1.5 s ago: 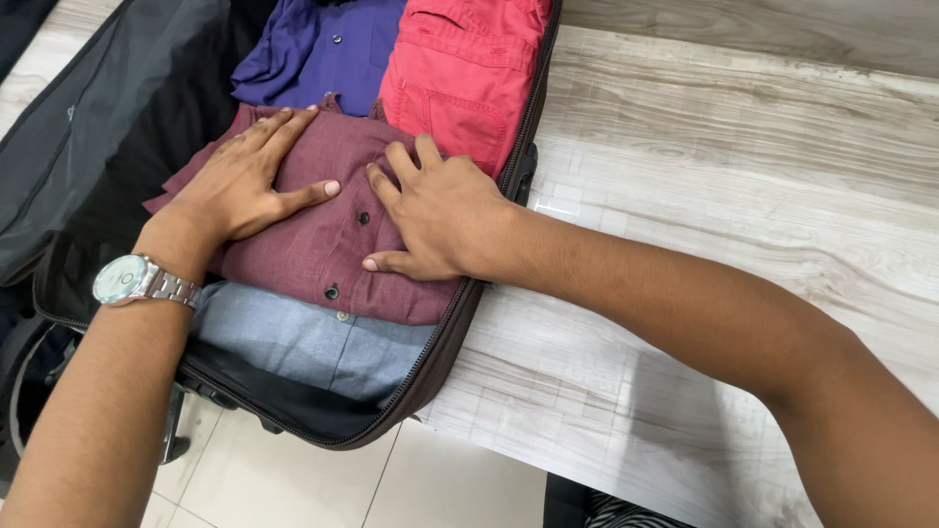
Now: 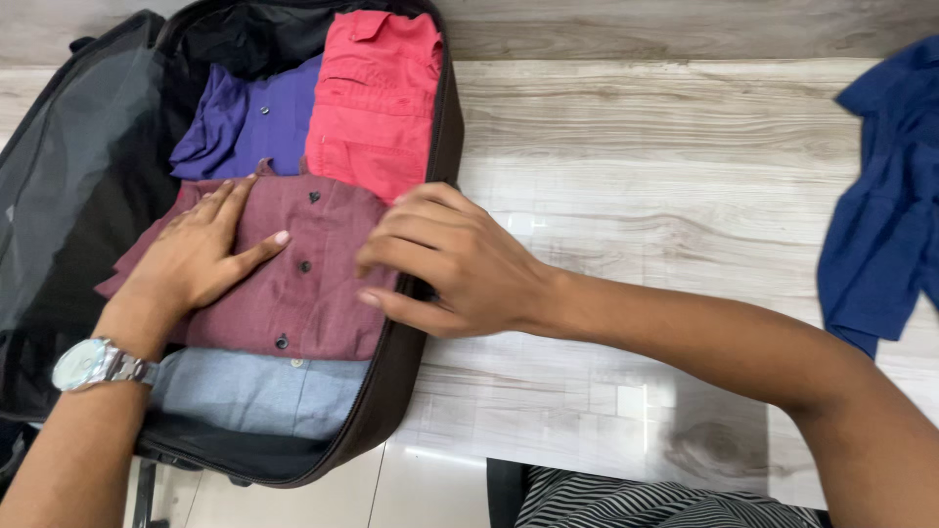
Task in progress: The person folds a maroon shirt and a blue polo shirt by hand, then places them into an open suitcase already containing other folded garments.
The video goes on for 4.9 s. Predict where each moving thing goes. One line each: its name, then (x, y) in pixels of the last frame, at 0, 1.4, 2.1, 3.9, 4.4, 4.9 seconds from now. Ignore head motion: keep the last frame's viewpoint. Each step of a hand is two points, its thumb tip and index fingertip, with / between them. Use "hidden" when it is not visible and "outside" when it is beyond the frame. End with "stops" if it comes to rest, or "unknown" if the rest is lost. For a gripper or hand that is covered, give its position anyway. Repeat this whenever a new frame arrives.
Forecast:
blue polo shirt: (892, 198) outside (897, 279) (870, 202) outside (696, 290)
left hand: (287, 241)/(250, 175) (692, 239)/(725, 197) (659, 192)/(683, 140) (623, 70)/(633, 41) (582, 240)/(577, 215) (547, 58)/(544, 29)
right hand: (368, 303)/(371, 271) (798, 203)/(794, 192) (867, 176)/(872, 144) (891, 110)/(900, 90) unknown

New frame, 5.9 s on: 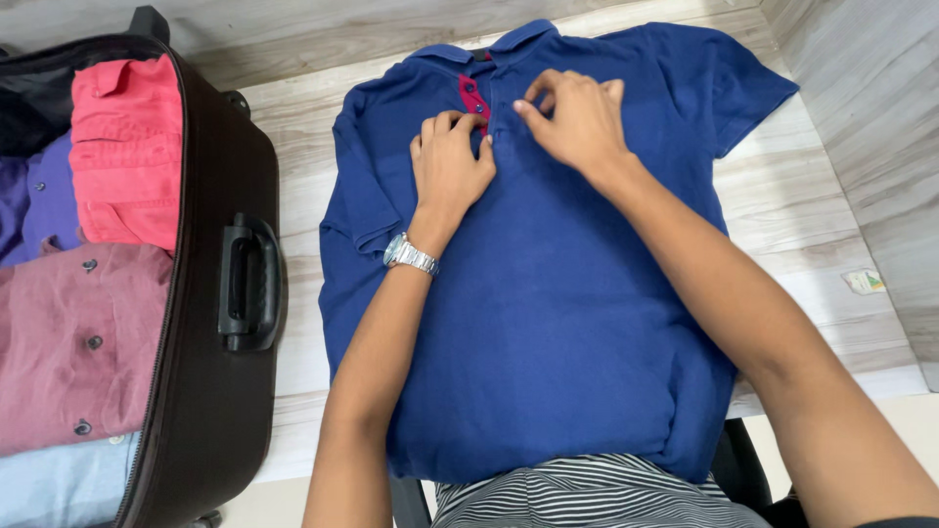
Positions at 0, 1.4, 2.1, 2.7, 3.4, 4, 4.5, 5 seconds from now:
left hand: (487, 140)/(476, 119) (497, 143)/(494, 134) (491, 139)/(490, 133) (485, 141)/(485, 129) (496, 140)/(486, 125) (491, 141)/(486, 121) (490, 142)/(484, 124) (488, 144)/(472, 130)
right hand: (518, 116)/(534, 107) (511, 138)/(517, 135) (509, 136)/(511, 127) (503, 140)/(502, 131) (512, 136)/(497, 128) (505, 136)/(501, 127) (498, 139)/(505, 130) (506, 141)/(507, 137)

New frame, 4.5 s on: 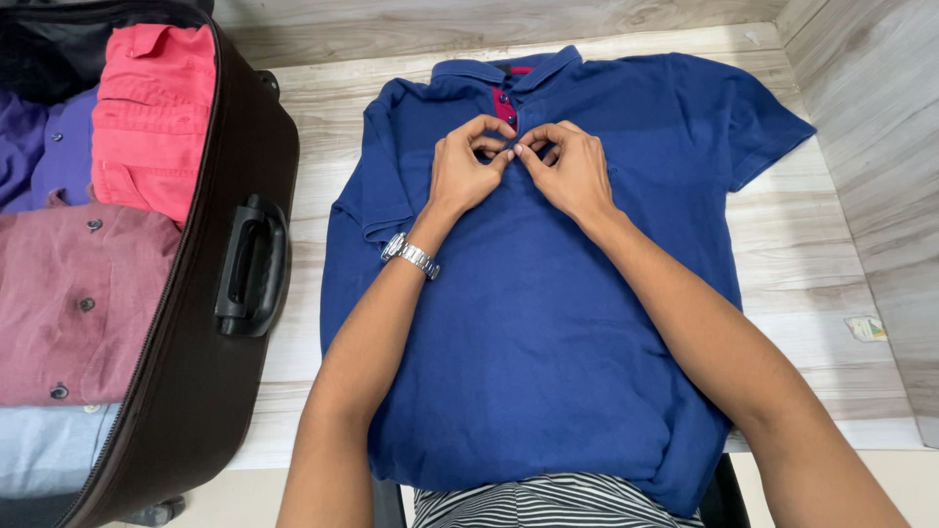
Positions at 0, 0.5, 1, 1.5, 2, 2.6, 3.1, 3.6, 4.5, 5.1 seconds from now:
left hand: (511, 151)/(508, 133) (509, 153)/(495, 137) (511, 151)/(511, 137) (526, 163)/(531, 147) (521, 144)/(509, 129) (511, 126)/(507, 121) stops
right hand: (520, 149)/(527, 142) (527, 153)/(528, 149) (527, 155)/(530, 155) (534, 130)/(557, 119) (534, 149)/(553, 138) (538, 134)/(543, 122) (529, 138)/(534, 123) (534, 135)/(527, 125) (551, 142)/(517, 127) (547, 135)/(520, 126)

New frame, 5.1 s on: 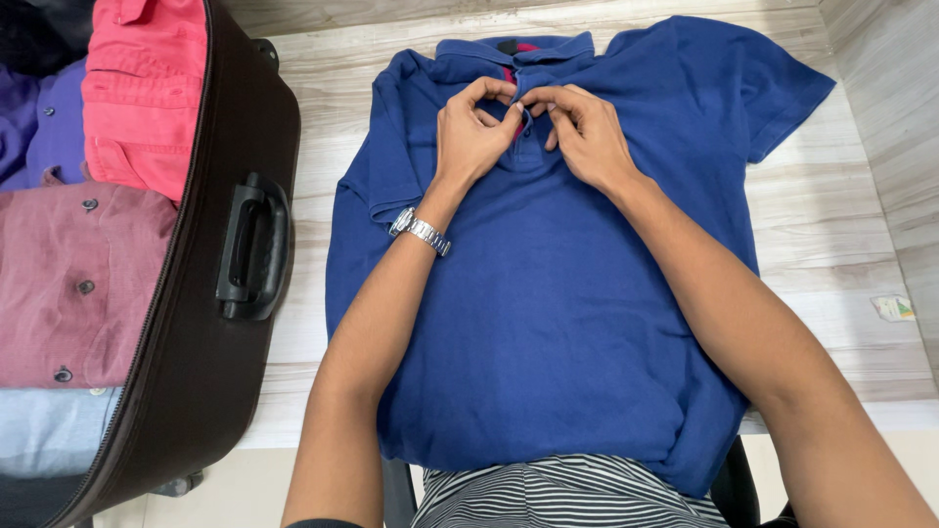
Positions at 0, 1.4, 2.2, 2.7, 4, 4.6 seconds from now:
right hand: (555, 108)/(526, 98) (537, 112)/(544, 112) (539, 113)/(541, 113) (539, 98)/(549, 96) (548, 89)/(554, 71) (547, 90)/(550, 71)

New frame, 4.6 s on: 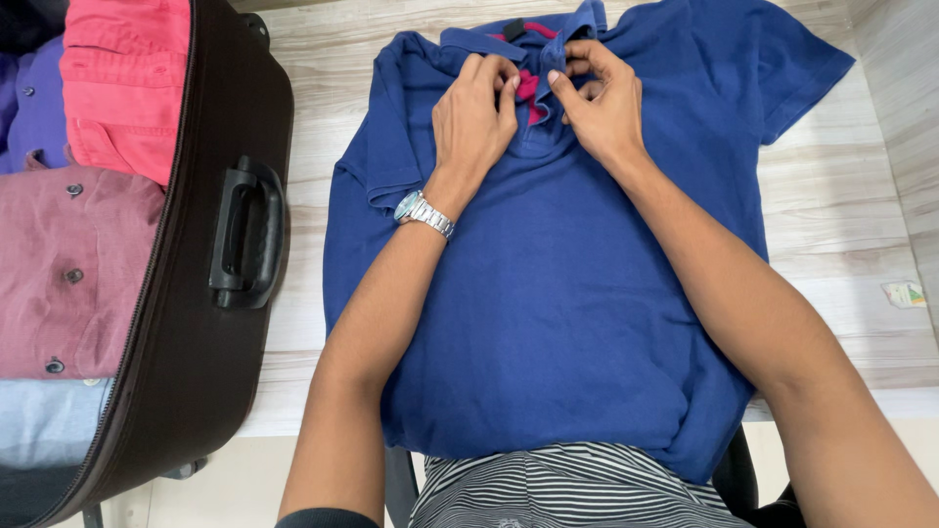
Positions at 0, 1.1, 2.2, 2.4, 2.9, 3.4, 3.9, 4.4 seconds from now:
left hand: (513, 77)/(509, 74) (526, 69)/(519, 60) (530, 72)/(525, 63) (531, 72)/(525, 60) (527, 71)/(522, 61) (532, 79)/(523, 64) (529, 83)/(520, 69) (522, 84)/(513, 76)
right hand: (553, 73)/(556, 53) (545, 73)/(541, 67) (544, 70)/(540, 66) (541, 75)/(546, 72) (551, 73)/(545, 69) (553, 82)/(543, 67) (563, 90)/(537, 75) (557, 96)/(536, 76)

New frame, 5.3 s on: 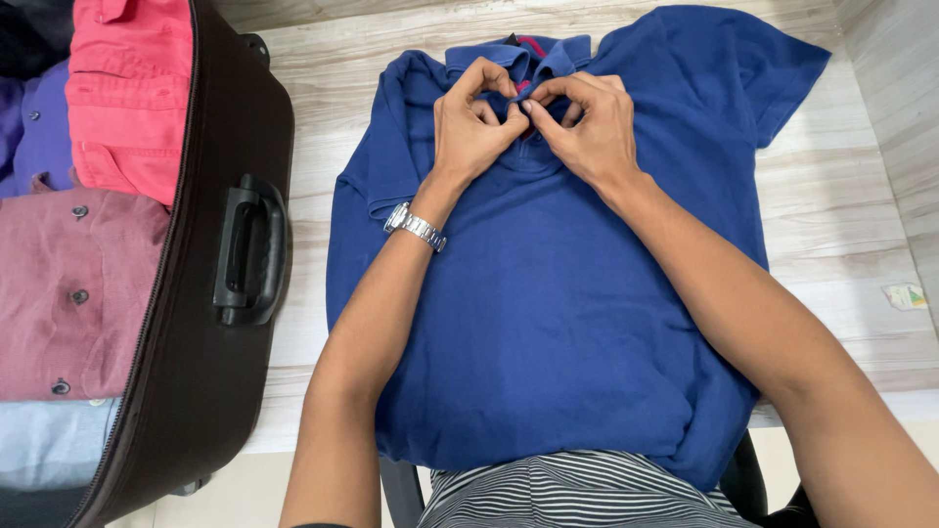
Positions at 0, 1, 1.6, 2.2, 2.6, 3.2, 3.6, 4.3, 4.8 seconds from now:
left hand: (519, 106)/(506, 94) (517, 97)/(501, 92) (526, 102)/(493, 111) (526, 99)/(502, 106) (521, 96)/(504, 99) (453, 96)/(426, 46) (532, 143)/(511, 72) (493, 204)/(478, 145) (402, 160)/(371, 117)
right hand: (529, 106)/(537, 98) (528, 103)/(539, 98) (539, 94)/(548, 93) (543, 93)/(550, 98) (540, 89)/(543, 88) (596, 83)/(635, 29) (540, 131)/(559, 65) (520, 277)/(524, 199) (616, 212)/(644, 141)

